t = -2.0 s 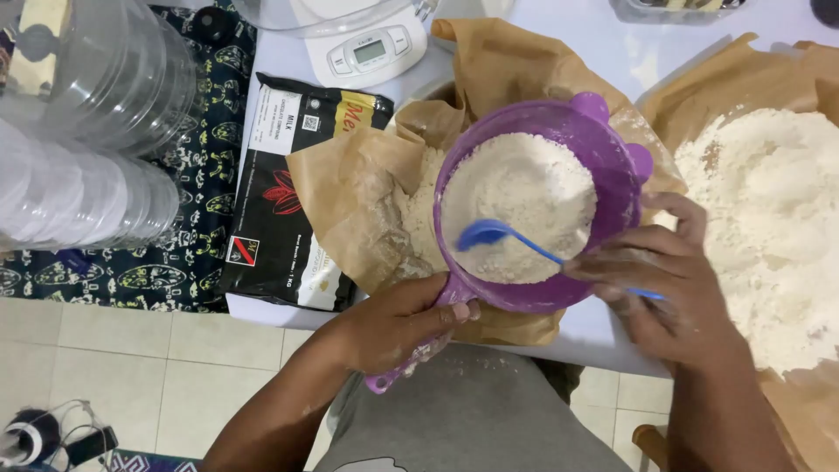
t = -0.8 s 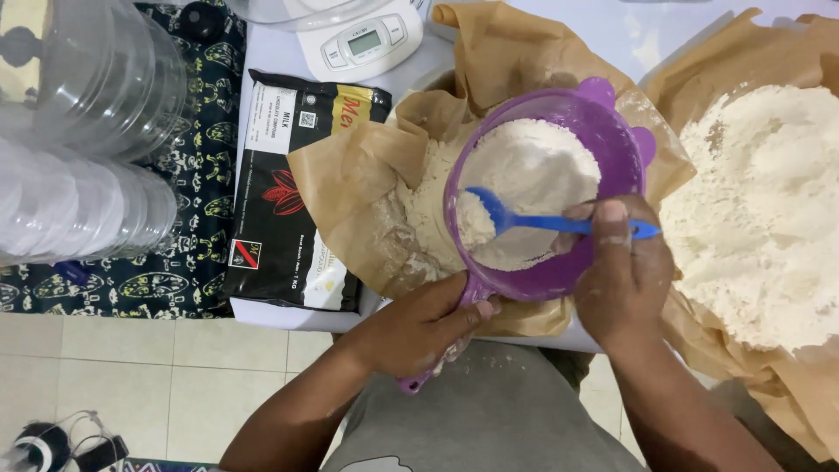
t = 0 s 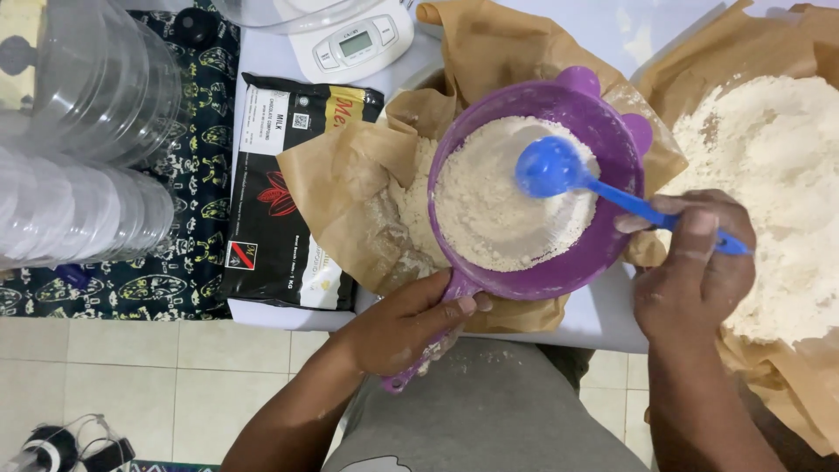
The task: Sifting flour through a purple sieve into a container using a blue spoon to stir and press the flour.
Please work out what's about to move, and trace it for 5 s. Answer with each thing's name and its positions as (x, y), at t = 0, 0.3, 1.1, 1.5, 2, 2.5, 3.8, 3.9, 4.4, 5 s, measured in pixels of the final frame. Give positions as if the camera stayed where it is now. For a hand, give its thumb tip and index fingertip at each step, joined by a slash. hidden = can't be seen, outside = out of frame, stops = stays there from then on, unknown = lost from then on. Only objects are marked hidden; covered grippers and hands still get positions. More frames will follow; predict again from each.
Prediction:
purple sieve: (534, 194) (529, 194) (522, 184) (523, 187) (525, 189) (525, 186) (507, 174) (512, 177) (532, 174) (529, 172)
blue plastic spoon: (616, 197) (624, 192) (613, 194) (533, 229) (514, 196) (585, 138) (545, 233) (535, 228) (628, 161) (559, 220)
left hand: (466, 301)/(491, 288) (466, 302)/(460, 320) (461, 296)/(482, 296) (466, 299)/(475, 302) (471, 298)/(493, 273) (468, 300)/(457, 324) (460, 284)/(486, 253) (469, 286)/(496, 247) (469, 291)/(495, 285) (470, 287)/(500, 261)
right hand: (707, 210)/(660, 208) (700, 190)/(661, 193) (669, 174)/(641, 197) (563, 225)/(583, 240) (546, 215)/(539, 237) (634, 168)/(602, 181) (576, 235)/(553, 241) (571, 208)/(534, 219) (710, 151)/(649, 154) (611, 209)/(575, 214)

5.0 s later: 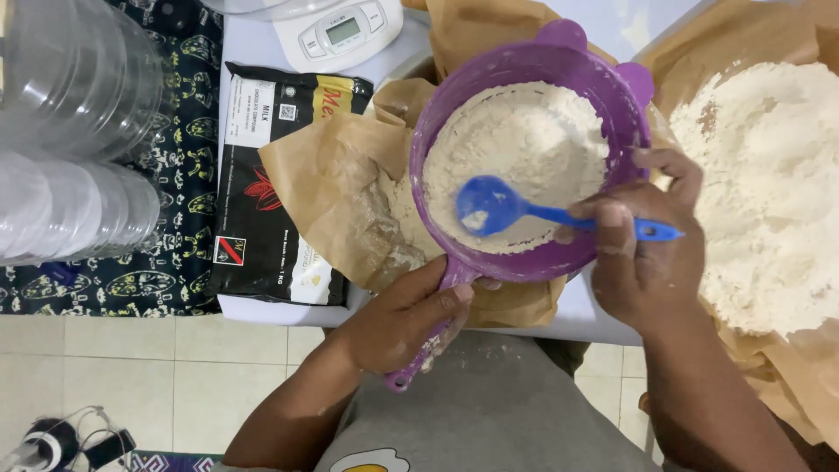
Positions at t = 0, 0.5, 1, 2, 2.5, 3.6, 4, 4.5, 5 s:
purple sieve: (527, 167) (511, 163) (518, 170) (530, 162) (509, 150) (516, 155) (507, 165) (523, 177) (538, 177)
blue plastic spoon: (557, 216) (545, 217) (578, 213) (543, 197) (525, 198) (622, 182) (557, 219) (538, 226) (569, 181)
left hand: (466, 285)/(497, 257) (458, 288)/(487, 255) (458, 292)/(487, 269) (459, 282)/(481, 246) (450, 276)/(479, 255) (455, 291)/(457, 302) (450, 285)/(474, 260) (467, 295)/(493, 259) (470, 299)/(489, 291)
right hand: (611, 205)/(574, 210) (583, 210)/(554, 216) (613, 198)/(593, 212) (578, 187)/(543, 204) (543, 181)/(529, 220) (665, 192)/(635, 238) (591, 217)/(569, 221) (564, 215)/(543, 232) (609, 166)/(570, 193)

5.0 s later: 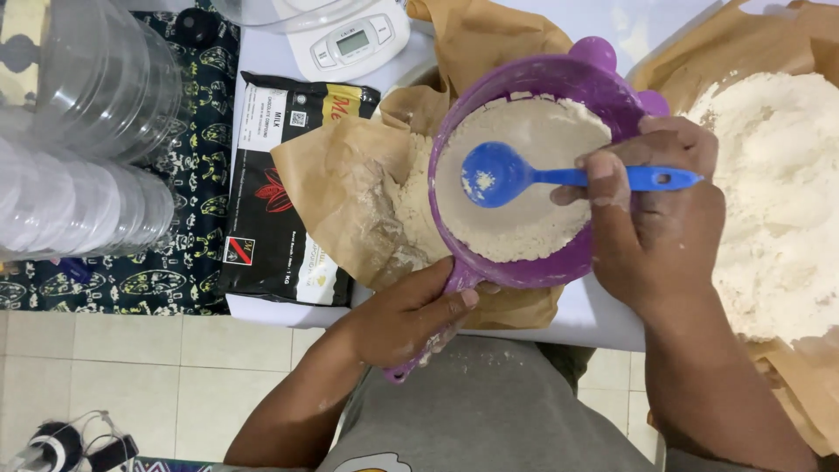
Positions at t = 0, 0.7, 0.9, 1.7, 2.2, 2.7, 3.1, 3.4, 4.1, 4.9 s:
purple sieve: (537, 176) (523, 176) (519, 173) (516, 186) (536, 202) (532, 182) (547, 182) (546, 183) (550, 188) (554, 189)
blue plastic spoon: (566, 177) (628, 197) (645, 214) (597, 150) (503, 96) (605, 147) (482, 239) (505, 246) (542, 204) (553, 158)
left hand: (470, 293)/(490, 287) (466, 290)/(492, 252) (464, 287)/(490, 261) (472, 298)/(492, 290) (491, 311)/(494, 322) (471, 295)/(495, 284) (479, 302)/(493, 301) (483, 296)/(510, 263) (481, 300)/(505, 287) (487, 304)/(515, 270)
right hand: (603, 161)/(567, 190) (667, 170)/(666, 182) (700, 164)/(695, 195) (622, 101)/(648, 112) (489, 104)/(518, 99) (650, 191)/(626, 162) (523, 275)/(486, 279) (540, 285)/(517, 268) (605, 246)/(559, 205) (591, 208)/(561, 173)

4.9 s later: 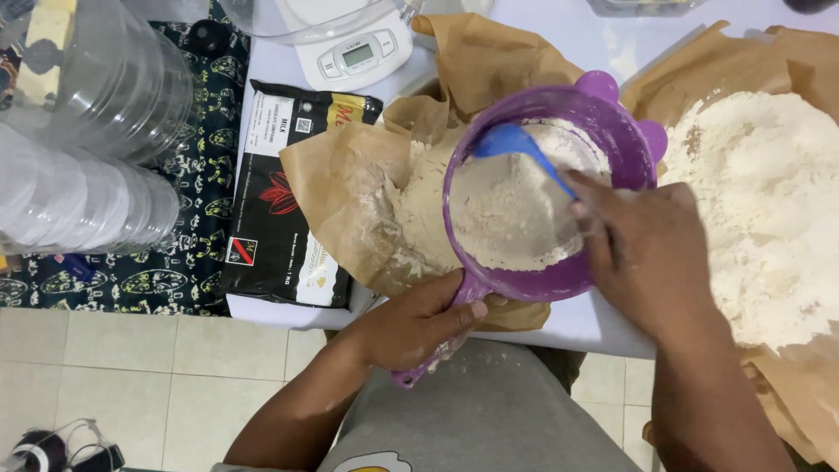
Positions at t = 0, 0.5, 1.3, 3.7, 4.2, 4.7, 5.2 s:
purple sieve: (548, 197) (542, 187) (523, 171) (543, 193) stops
blue plastic spoon: (548, 168) (564, 161) (576, 208) (575, 233) stops
left hand: (483, 304)/(510, 274) (477, 296)/(500, 278) (469, 286)/(493, 248) (469, 302)/(495, 296) (472, 300)/(498, 292) (478, 301)/(481, 310) (481, 295)/(509, 278)
right hand: (584, 216)/(555, 183) (606, 224)/(586, 179) (617, 241)/(596, 215) unknown

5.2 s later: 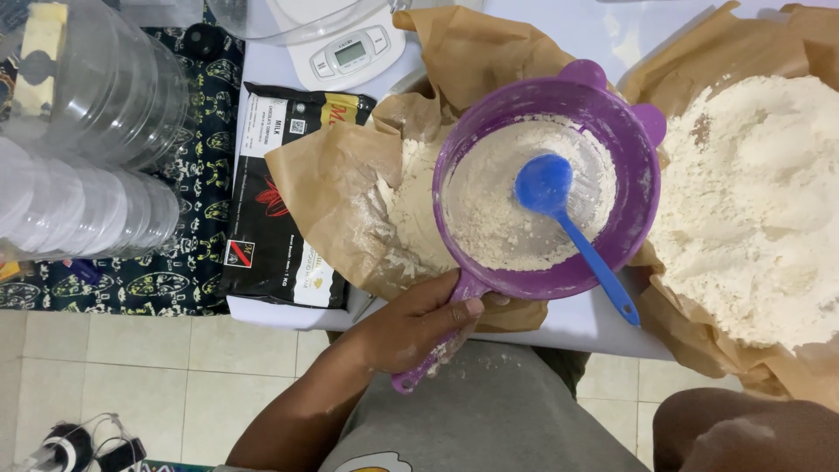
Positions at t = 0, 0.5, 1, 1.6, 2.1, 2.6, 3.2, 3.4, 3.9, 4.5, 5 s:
purple sieve: (544, 193) (545, 193) (521, 184) (538, 200) (529, 198) (525, 189) (548, 206) (529, 193) (514, 179) (509, 172) (515, 186)
blue plastic spoon: (577, 236) (577, 236) (577, 236) (589, 208) (583, 214) (652, 214) (573, 186) (570, 227) (538, 248) (562, 240) (594, 187)
left hand: (475, 298)/(505, 281) (471, 305)/(498, 297) (464, 300)/(492, 265) (480, 312)/(502, 300) (477, 308)/(498, 297) (467, 303)/(498, 266) (482, 315)/(499, 311) (472, 303)/(502, 265) (460, 295)/(492, 264) (453, 293)/(481, 262) (454, 296)/(487, 269)
right hand: (458, 126)/(463, 151) (608, 433)/outside (677, 330)/(667, 261) (632, 231)/(628, 223) (637, 232)/(615, 221) (728, 220)/(692, 216) (633, 201)/(611, 190) (623, 236)/(597, 226) (603, 280)/(582, 265) (632, 282)/(600, 265) (657, 227)/(630, 216)

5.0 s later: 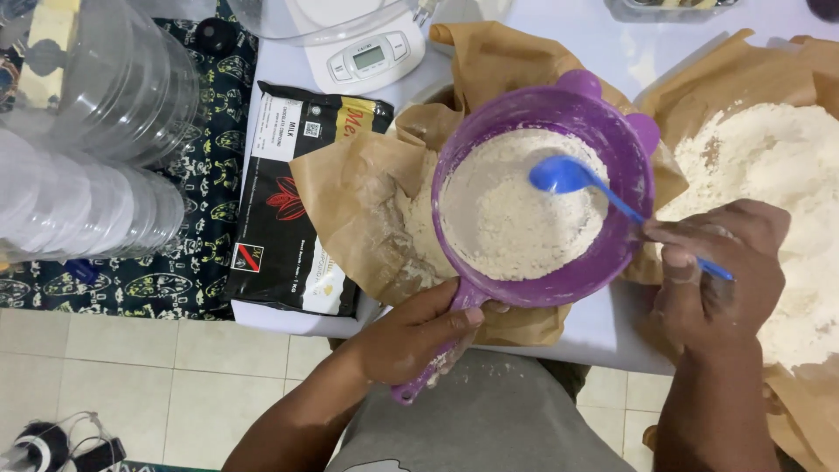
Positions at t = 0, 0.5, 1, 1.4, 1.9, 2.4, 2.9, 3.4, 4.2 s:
purple sieve: (540, 201) (531, 204) (544, 212) (555, 205) (549, 217) (533, 210) (536, 197) stops
blue plastic spoon: (619, 205) (586, 205) (579, 210) (566, 238) (584, 232) (598, 227) (625, 190) (611, 209) (644, 187)
left hand: (477, 309)/(507, 282) (481, 307)/(509, 286) (491, 313)/(521, 275) (498, 312)/(525, 272) (494, 323)/(514, 312) (478, 319)/(489, 320) (481, 313)/(496, 301) (481, 304)/(505, 262) (478, 304)/(500, 280)
right hand: (681, 247)/(651, 235) (630, 237)/(600, 230) (626, 240)/(593, 235) (625, 252)/(595, 242) (638, 249)/(606, 239) (653, 234)/(616, 235) (683, 202)/(662, 203) (670, 198)/(650, 206) (698, 163)/(658, 198)

